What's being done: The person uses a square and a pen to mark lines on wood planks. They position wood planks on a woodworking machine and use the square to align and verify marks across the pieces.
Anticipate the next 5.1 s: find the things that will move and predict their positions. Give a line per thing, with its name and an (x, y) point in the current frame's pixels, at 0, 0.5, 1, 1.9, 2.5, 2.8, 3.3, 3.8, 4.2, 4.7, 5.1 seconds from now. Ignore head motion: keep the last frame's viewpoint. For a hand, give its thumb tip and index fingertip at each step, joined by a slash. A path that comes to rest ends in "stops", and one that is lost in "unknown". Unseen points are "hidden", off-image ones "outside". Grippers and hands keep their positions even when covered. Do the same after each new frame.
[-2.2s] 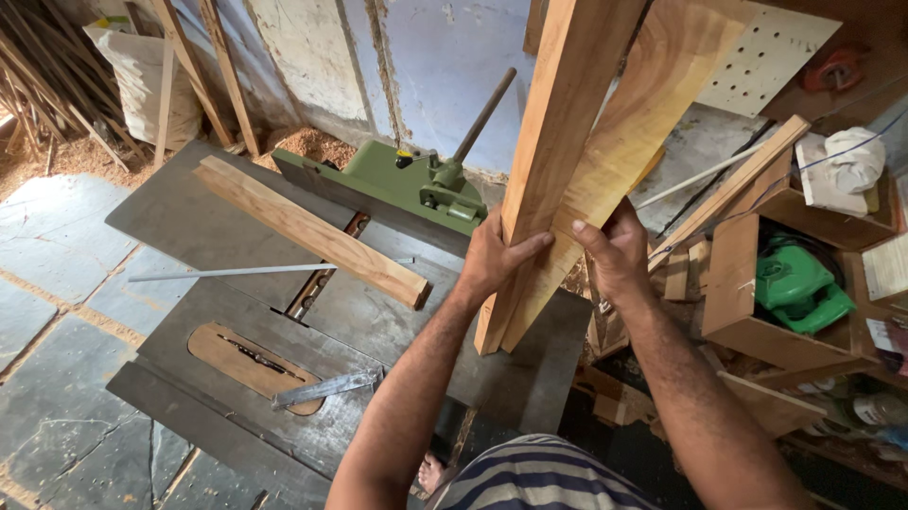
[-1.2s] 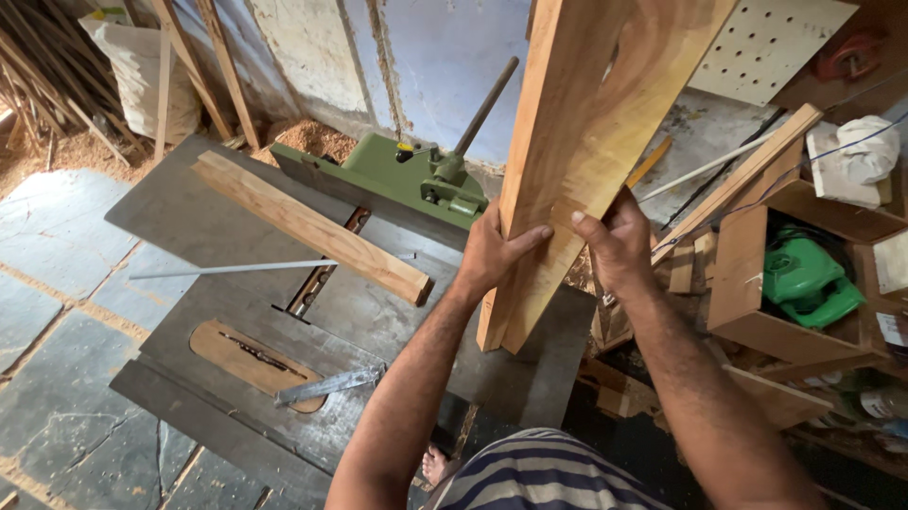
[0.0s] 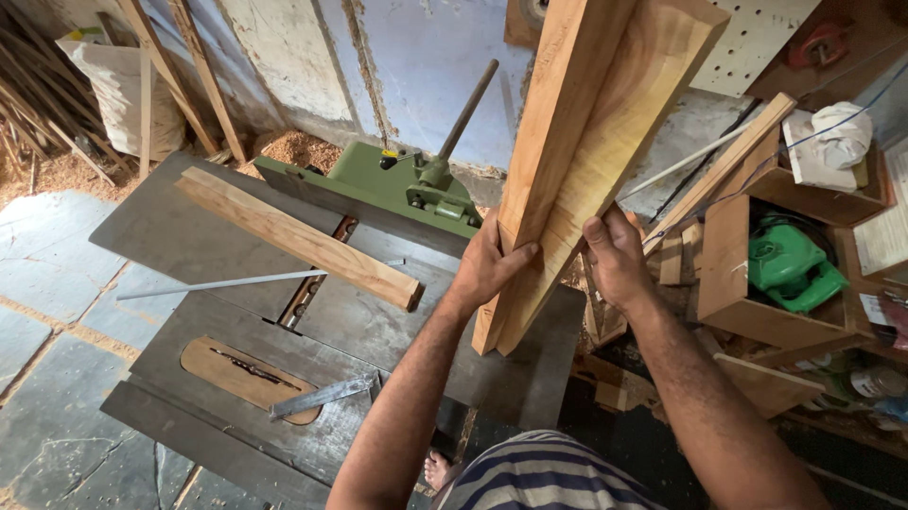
reddish-brown wood plank: (546, 156) (548, 156) (550, 158) (556, 159) (615, 209) (554, 297) (533, 325) stops
yellowish wood plank: (603, 167) (605, 167) (610, 170) (617, 171) (727, 261) (700, 346) (666, 384) (587, 387) (545, 377) (533, 372) (530, 379)
left hand: (534, 248)/(517, 209) (534, 247)/(517, 206) (537, 248)/(522, 206) (540, 250)/(523, 211) (559, 285)/(537, 262) (546, 317)/(532, 297) (523, 333)/(521, 313) (547, 424)/(535, 381) (507, 401)/(504, 362) (491, 392)/(474, 358) (384, 371)/(351, 379)
right hand: (596, 221)/(576, 195) (597, 222)/(577, 199) (615, 218)/(575, 210) (598, 230)/(582, 208) (681, 292)/(689, 277) (708, 349)/(708, 336) (690, 385)/(688, 373) (627, 386)/(618, 381) (596, 381)/(585, 381) (590, 384)/(578, 386) (577, 409)/(576, 424)

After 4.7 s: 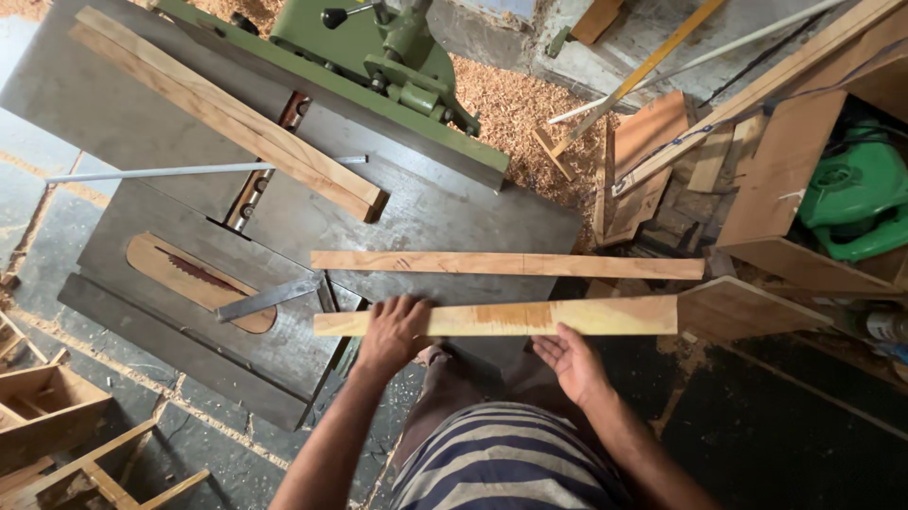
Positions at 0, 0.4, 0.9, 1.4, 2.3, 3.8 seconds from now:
reddish-brown wood plank: (505, 264) (505, 264) (496, 262) (489, 248) (500, 254) (500, 247)
yellowish wood plank: (497, 319) (491, 327) (491, 327) (491, 327) (495, 332) (494, 276)
metal try square: (285, 292) (271, 297) (257, 320) (240, 337) (202, 371) (210, 375)
left hand: (443, 341)/(428, 300) (328, 301)/(291, 309) (305, 301)/(285, 317) (290, 310)/(271, 330) (253, 346)/(227, 360) (332, 265)/(316, 265)
right hand: (563, 329)/(550, 326) (541, 359)/(539, 371) (543, 279)/(536, 247) (548, 254)/(541, 230) (647, 325)/(638, 320) (655, 296)/(653, 287)

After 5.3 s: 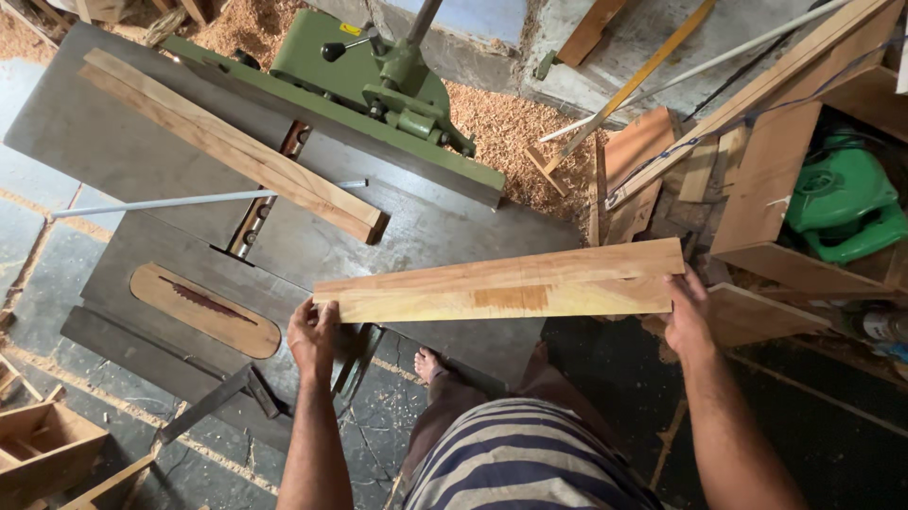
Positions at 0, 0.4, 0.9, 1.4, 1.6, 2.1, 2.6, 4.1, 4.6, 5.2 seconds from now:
metal try square: (223, 394) (223, 394) (223, 394) (223, 394) (223, 394) (217, 393) (413, 300) (534, 274) (498, 290) (414, 274)
white pen with blue cap: hidden hidden hidden hidden hidden hidden hidden hidden (707, 475) (709, 361)
left hand: (330, 304)/(314, 297) (332, 304)/(313, 297) (330, 304)/(312, 298) (321, 314)/(297, 311) (271, 369)/(233, 388) (262, 380)/(240, 389) (362, 275)/(363, 266) (505, 249)/(499, 228) (485, 328)/(469, 301) (443, 331)/(429, 315)
right hand: (667, 279)/(674, 262) (665, 276)/(673, 259) (660, 278)/(672, 263) (674, 269)/(697, 253) (685, 284)/(699, 275) (587, 394)/(586, 387) (628, 448)/(619, 456) outside (668, 473)/(661, 472) (674, 326)/(664, 336)

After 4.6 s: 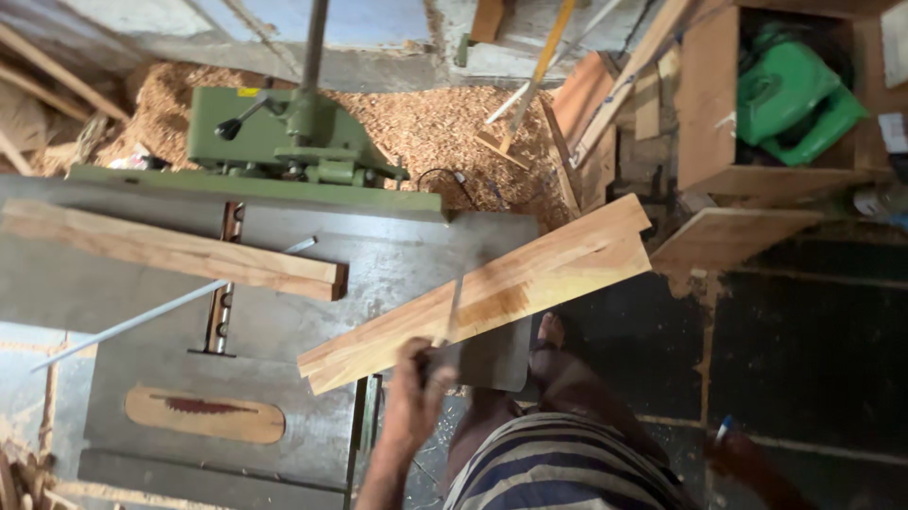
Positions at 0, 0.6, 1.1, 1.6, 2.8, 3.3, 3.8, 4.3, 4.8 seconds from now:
yellowish wood plank: (487, 310) (487, 310) (477, 315) (481, 315) (487, 326) stops
metal try square: (451, 326) (375, 327) (341, 301) (353, 299) (461, 322) (474, 307) (483, 303) stops
white pen with blue cap: (724, 429) (689, 319) (663, 272) (661, 261) (666, 229) (695, 241) (701, 243) (712, 233) (716, 233)
left hand: (449, 368)/(426, 345) (418, 374)/(400, 364) (378, 342)/(336, 316) (388, 342)/(365, 328) (477, 392)/(469, 367) (501, 366)/(484, 345) stops
right hand: (685, 438)/(679, 438) (646, 295)/(642, 305) (631, 253)/(614, 251) (618, 245)/(615, 241) (630, 217)/(619, 218) (658, 231)/(652, 229) (668, 235)/(665, 228) (689, 216)/(679, 213) (691, 216)/(687, 216)

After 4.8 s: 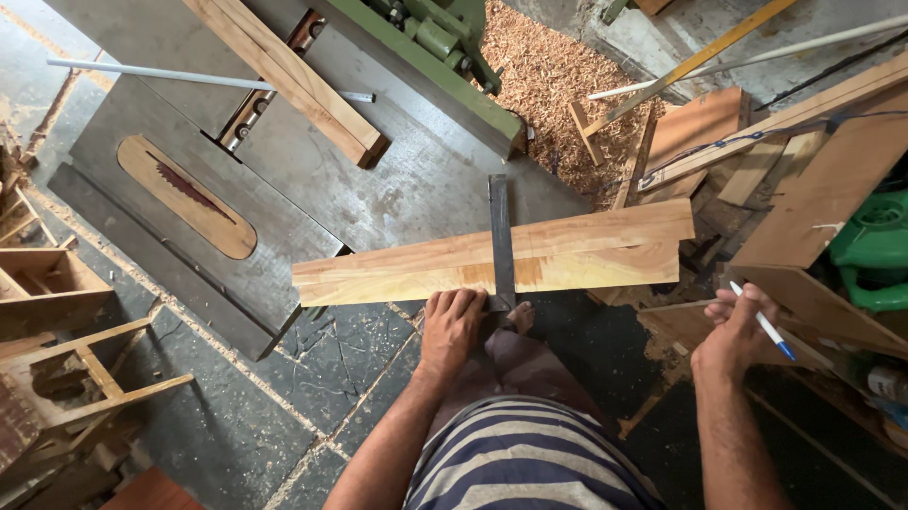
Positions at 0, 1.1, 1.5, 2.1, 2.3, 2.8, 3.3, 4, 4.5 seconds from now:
metal try square: (502, 248) (501, 248) (504, 249) (497, 247) (494, 247) (494, 249) (521, 247) (530, 247) (530, 248)
white pen with blue cap: (763, 323) (680, 308) (563, 297) (529, 296) (529, 296) (566, 298) (603, 314) (574, 292) (571, 290)
left hand: (485, 313)/(483, 290) (482, 316)/(481, 290) (481, 318)/(482, 291) (476, 316)/(477, 292) (476, 316)/(477, 292) (475, 320)/(475, 293) (501, 317)/(502, 292) stops
right hand: (753, 292)/(747, 291) (650, 288)/(655, 282) (543, 291)/(544, 282) (516, 290)/(516, 272) (515, 289)/(516, 274) (548, 291)/(554, 273) (587, 306)/(590, 288) (560, 286)/(563, 270) (557, 286)/(561, 268)

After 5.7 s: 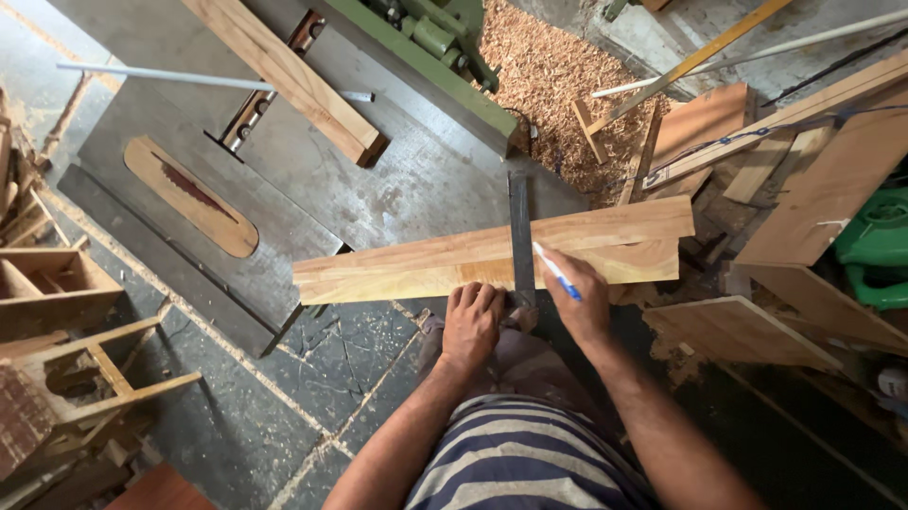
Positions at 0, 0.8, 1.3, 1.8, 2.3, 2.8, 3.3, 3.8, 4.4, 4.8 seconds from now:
reddish-brown wood plank: (494, 245) (494, 245) (494, 245) (477, 241) (572, 125) outside outside outside outside (584, 134)
yellowish wood plank: (491, 273) (491, 273) (499, 263) (600, 339) outside (700, 112) (532, 79) (591, 58) (668, 42) (624, 218)
metal try square: (522, 244) (228, 285) (178, 278) (178, 278) hidden hidden hidden hidden hidden hidden
white pen with blue cap: (556, 271) (606, 313) (596, 289) (693, 398) outside (848, 364) (652, 186) (699, 138) (607, 151) (600, 279)
left hand: (499, 312)/(502, 292) (245, 294)/(221, 295) (311, 253)/(275, 226) (479, 252)/(480, 215) (464, 241)/(443, 141) (436, 169)/(395, 66) (440, 126)/(403, 55) (473, 138)/(459, 27) (487, 163)/(486, 80) (457, 249)/(430, 193)
right hand: (546, 272)/(548, 250) (586, 309)/(578, 309) (569, 272)/(568, 279) (651, 363)/(658, 370) outside (585, 231)/(647, 296) (502, 127)/(549, 147) (569, 79)/(627, 110) (544, 145)/(589, 154) (555, 259)/(558, 265)

